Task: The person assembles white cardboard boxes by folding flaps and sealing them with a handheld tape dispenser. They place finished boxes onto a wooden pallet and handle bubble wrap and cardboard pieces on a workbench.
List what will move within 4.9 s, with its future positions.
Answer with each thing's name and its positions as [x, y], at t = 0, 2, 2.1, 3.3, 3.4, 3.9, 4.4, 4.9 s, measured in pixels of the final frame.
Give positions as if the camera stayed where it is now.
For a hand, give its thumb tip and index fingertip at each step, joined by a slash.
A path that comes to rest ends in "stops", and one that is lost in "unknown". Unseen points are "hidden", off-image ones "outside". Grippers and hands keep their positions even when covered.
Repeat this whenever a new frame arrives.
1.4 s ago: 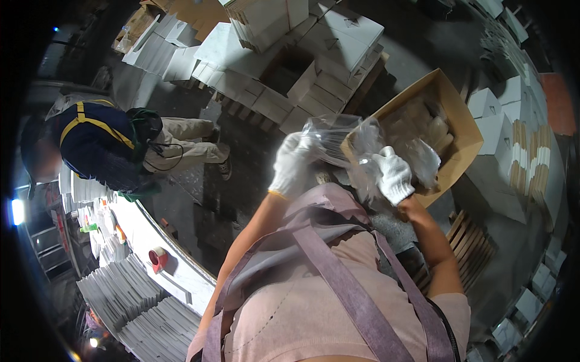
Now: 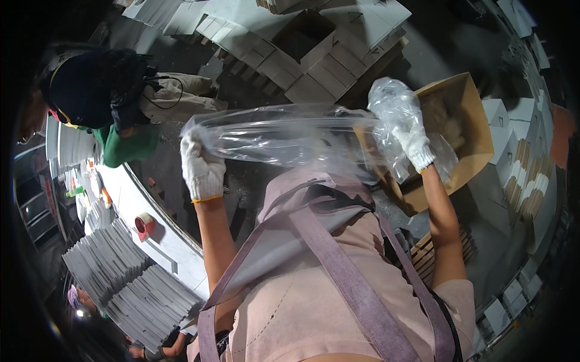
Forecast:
clear plastic sheet: [295, 136] [166, 253] [167, 255] [182, 231] [180, 233] [177, 235] [173, 238] [172, 249]
red tape dispenser: [144, 225] [144, 225] [144, 225] [141, 233] [145, 245] [194, 293] [189, 296] [189, 296]
left hand: [192, 142]/[189, 128] [137, 269]/[142, 265] [140, 272]/[144, 268] [149, 230]/[149, 234] [152, 242]/[152, 245] [199, 292]/[201, 294] [178, 257]/[181, 265] [157, 263]/[159, 263]
right hand: [394, 126]/[407, 109] [172, 223]/[174, 221] [171, 223]/[174, 221] [167, 211]/[172, 206] [165, 209]/[170, 204] [160, 211]/[166, 209] [160, 215]/[165, 220] [170, 215]/[174, 212]

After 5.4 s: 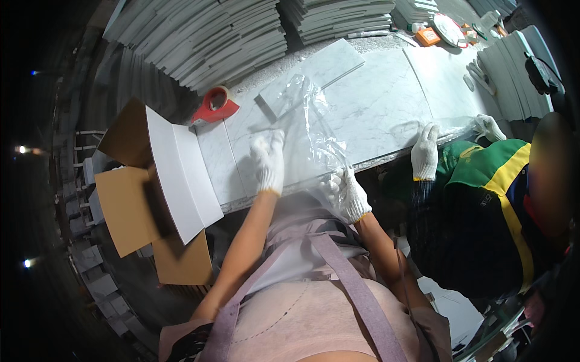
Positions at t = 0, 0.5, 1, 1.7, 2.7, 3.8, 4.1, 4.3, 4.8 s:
clear plastic sheet: [308, 140] [302, 161] [306, 209] [315, 209] [300, 186] [303, 160] [297, 156] [294, 159] [296, 151]
left hand: [281, 133]/[268, 138] [278, 173]/[276, 171] [305, 181]/[306, 170] [290, 233]/[302, 210] [281, 148]/[283, 145] [348, 153]/[351, 133] [336, 141]/[342, 125] [300, 142]/[302, 129] [262, 138]/[253, 129]
right hand: [348, 166]/[334, 169] [347, 168]/[348, 169] [336, 186]/[335, 187] [345, 183]/[343, 181] [344, 192]/[345, 191] [366, 195]/[375, 189] [326, 150]/[327, 137] [323, 136]/[324, 118] [323, 125]/[328, 107]

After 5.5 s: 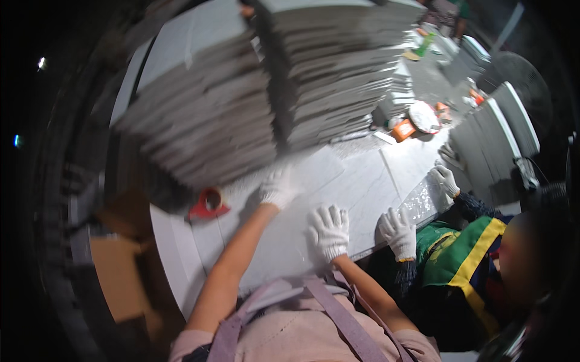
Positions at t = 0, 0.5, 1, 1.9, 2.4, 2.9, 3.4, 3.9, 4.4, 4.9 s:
clear plastic sheet: [290, 249] [284, 242] [278, 248] [290, 243] [291, 238] [288, 239] [288, 240] [290, 242] [287, 240] [283, 239]
white rectangular marble tile: [299, 179] [297, 185] [302, 190] [285, 252] [285, 247] [283, 242] [281, 238] [283, 251] stops
left hand: [301, 190]/[288, 166] [298, 193]/[286, 166] [307, 192]/[301, 188] [283, 255]/[278, 245] [285, 247]/[279, 245] [283, 238]/[277, 237] [282, 234]/[275, 232] [286, 248]/[280, 247] [284, 241]/[278, 231] [251, 237]/[244, 228]
right hand: [310, 230]/[314, 214] [307, 229]/[313, 215] [307, 231]/[311, 214] [328, 214]/[321, 203] [330, 213]/[321, 203] [330, 211]/[321, 204] [331, 209]/[320, 204] [332, 212]/[322, 204] [322, 215]/[321, 202] [323, 210]/[316, 198]

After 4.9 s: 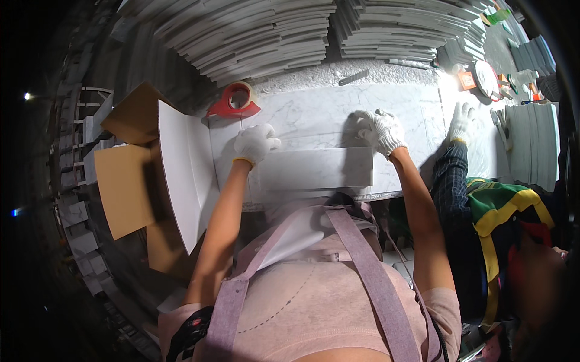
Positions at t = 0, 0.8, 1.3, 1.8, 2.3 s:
left hand: [279, 145]/[272, 135] [288, 144]/[290, 130] [322, 187]/[326, 159] [292, 141]/[284, 124] [281, 119]/[275, 118]
right hand: [365, 132]/[361, 116] [365, 125]/[363, 125] [364, 123]/[361, 122] [369, 129]/[364, 123] [371, 115]/[366, 108]

